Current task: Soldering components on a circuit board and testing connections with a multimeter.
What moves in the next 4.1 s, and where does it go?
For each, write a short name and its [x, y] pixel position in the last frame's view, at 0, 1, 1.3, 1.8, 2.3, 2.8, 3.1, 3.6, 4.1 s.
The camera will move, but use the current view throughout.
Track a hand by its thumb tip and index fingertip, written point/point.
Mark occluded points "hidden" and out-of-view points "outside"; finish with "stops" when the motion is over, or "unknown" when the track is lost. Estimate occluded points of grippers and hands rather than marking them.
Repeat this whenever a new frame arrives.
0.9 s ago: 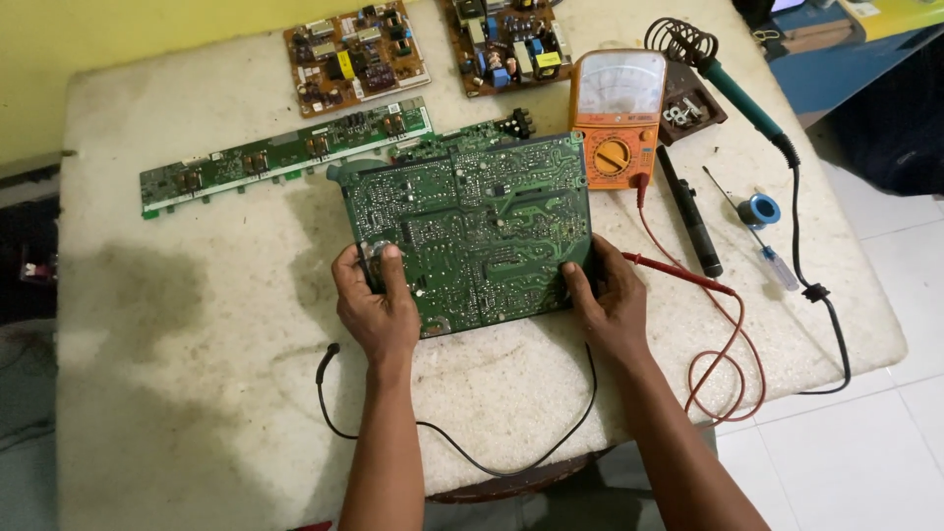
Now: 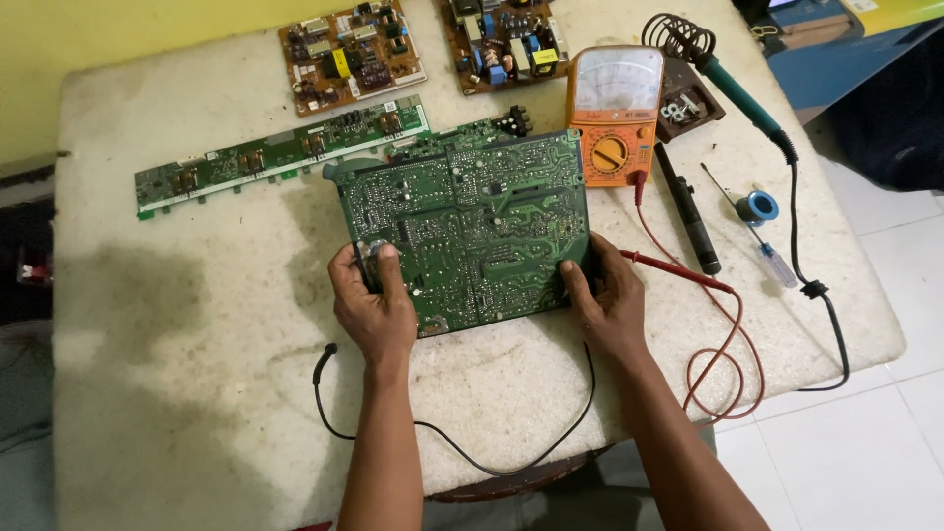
large green circuit board: [466, 232] [466, 232] [470, 237] [470, 233] [470, 232] [471, 232] [469, 233] [469, 255] [466, 256]
red multimeter probe: [674, 270] [668, 264] [728, 258] [655, 268] [658, 273] [670, 273] [685, 256] [702, 269] [702, 269]
left hand: [386, 249]/[366, 248] [388, 248]/[364, 249] [388, 250]/[368, 252] [387, 249]/[366, 249] [388, 248]/[366, 247] [389, 250]/[366, 250] [384, 247]/[364, 247] [381, 269]/[348, 264] [384, 277]/[347, 271]
right hand: [566, 263]/[580, 230] [694, 269]/[702, 264] [740, 275]/[744, 276] [673, 262]/[653, 259] [677, 267]/[656, 266] [671, 260]/[645, 265] [716, 256]/[697, 247] [739, 442]/[754, 409] [918, 418]/[940, 397]

